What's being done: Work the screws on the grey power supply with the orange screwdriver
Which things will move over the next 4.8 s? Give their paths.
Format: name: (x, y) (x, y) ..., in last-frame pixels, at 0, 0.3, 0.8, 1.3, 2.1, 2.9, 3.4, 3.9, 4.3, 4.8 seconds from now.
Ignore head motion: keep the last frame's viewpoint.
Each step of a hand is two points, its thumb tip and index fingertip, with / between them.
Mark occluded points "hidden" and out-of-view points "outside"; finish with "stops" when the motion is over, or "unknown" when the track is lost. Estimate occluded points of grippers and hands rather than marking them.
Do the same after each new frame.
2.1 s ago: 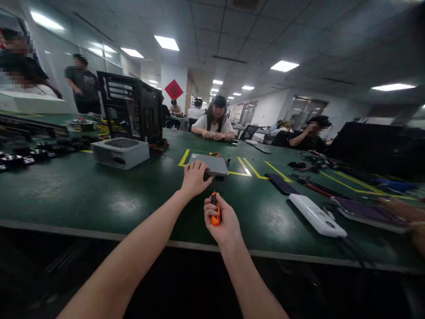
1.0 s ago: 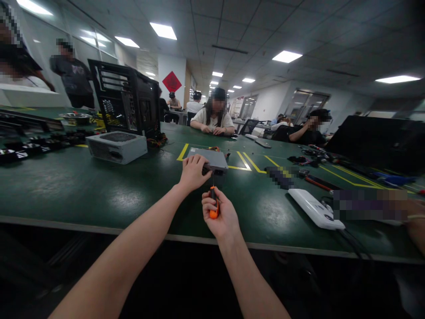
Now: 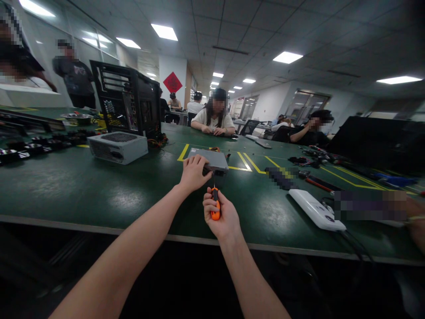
orange and black screwdriver: (215, 200) (215, 201) (216, 200) (216, 201) (218, 199) (216, 200) (215, 201) (236, 215) stops
left hand: (210, 172)/(209, 165) (210, 172)/(209, 165) (210, 172)/(209, 165) (211, 172)/(209, 165) (211, 172)/(209, 164) (211, 172)/(209, 164) (211, 172)/(209, 164) (211, 171)/(210, 163) (219, 184)/(216, 186) (213, 186)/(214, 191)
right hand: (216, 191)/(212, 189) (216, 191)/(210, 188) (216, 190)/(210, 189) (216, 191)/(213, 191) (217, 191)/(214, 189) (216, 190)/(211, 188) (216, 190)/(212, 189) (234, 205)/(233, 203) (240, 206)/(239, 206) (239, 206)/(237, 206)

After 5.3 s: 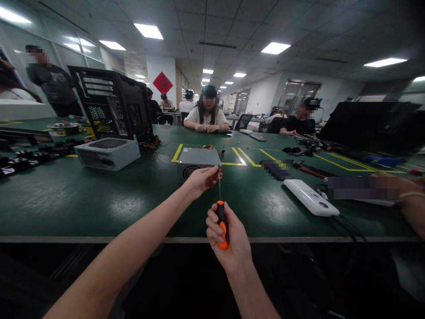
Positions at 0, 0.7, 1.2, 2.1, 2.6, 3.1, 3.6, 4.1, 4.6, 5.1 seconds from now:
orange and black screwdriver: (222, 215) (219, 210) (218, 208) (222, 209) (222, 208) (223, 203) (223, 200) (225, 199) (228, 183) (226, 187)
left hand: (218, 167)/(220, 171) (218, 168)/(221, 172) (218, 169)/(219, 172) (219, 173)/(219, 175) (214, 175)/(219, 178) (216, 179)/(219, 176) (210, 169)/(215, 167) (200, 164)/(206, 162) stops
right hand: (222, 205)/(216, 208) (220, 199)/(213, 202) (219, 198)/(212, 201) (222, 199)/(219, 200) (222, 198)/(220, 199) (223, 195)/(221, 195) (222, 192)/(221, 192) (224, 195)/(227, 194) (227, 184)/(224, 180) (226, 195)/(222, 193)

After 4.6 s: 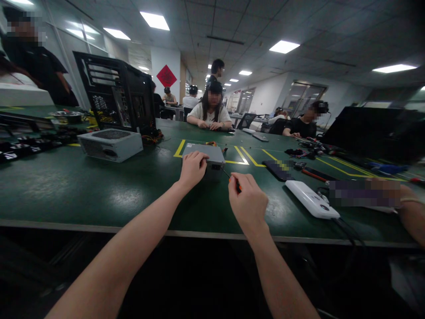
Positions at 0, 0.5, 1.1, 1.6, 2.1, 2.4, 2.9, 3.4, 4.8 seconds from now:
right hand: (233, 180)/(229, 177) (230, 191)/(228, 189) (232, 187)/(233, 184) (233, 187)/(227, 186) (232, 186)/(234, 183) (232, 188)/(235, 181) (232, 188)/(233, 184) (236, 187)/(235, 179) (234, 184)/(232, 183)

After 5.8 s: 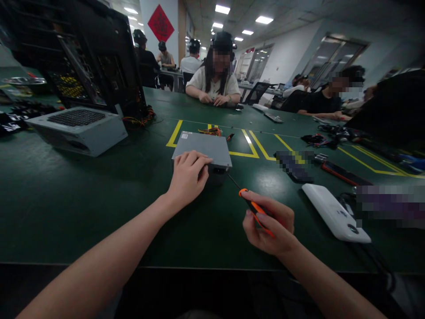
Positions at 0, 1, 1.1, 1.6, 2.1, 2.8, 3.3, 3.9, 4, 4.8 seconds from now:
orange and black screwdriver: (251, 204) (248, 221) (249, 216) (245, 215) (242, 222) (243, 220) stops
left hand: (205, 167)/(212, 163) (202, 173)/(209, 167) (202, 174)/(209, 167) (204, 178)/(215, 176) (210, 185)/(220, 180) (211, 188)/(221, 180) (205, 177)/(213, 165) stops
right hand: (248, 216)/(249, 221) (245, 220)/(249, 227) (246, 221)/(249, 228) (235, 224)/(237, 233) (238, 226)/(243, 237) (237, 224)/(230, 233) (234, 224)/(232, 237) (240, 227)/(242, 236) (237, 226)/(241, 235) (237, 225)/(233, 235)

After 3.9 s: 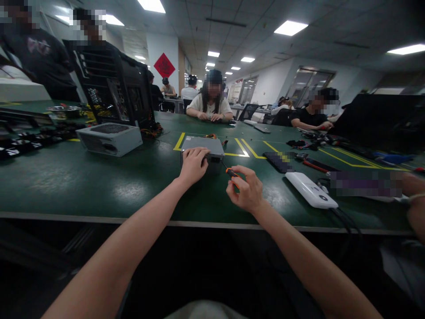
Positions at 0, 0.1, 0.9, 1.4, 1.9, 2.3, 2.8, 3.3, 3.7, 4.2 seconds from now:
left hand: (205, 160)/(212, 153) (205, 160)/(211, 153) (206, 160)/(211, 153) (209, 162)/(213, 154) (210, 166)/(215, 163) (209, 166)/(215, 163) (203, 156)/(206, 152) (203, 156)/(203, 148) (203, 154)/(203, 150) (205, 158)/(209, 154)

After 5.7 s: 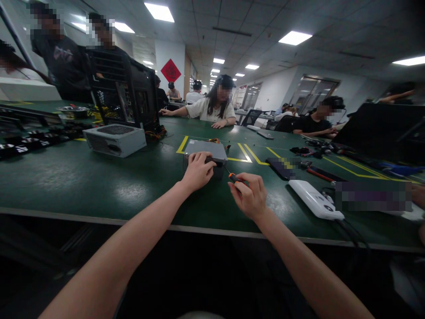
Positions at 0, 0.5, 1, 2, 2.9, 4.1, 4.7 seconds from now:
right hand: (232, 185)/(233, 186) (233, 186)/(230, 184) (236, 185)/(233, 182) (233, 188)/(229, 189) (230, 190)/(231, 188) (228, 190)/(236, 185) (236, 186)/(236, 174)

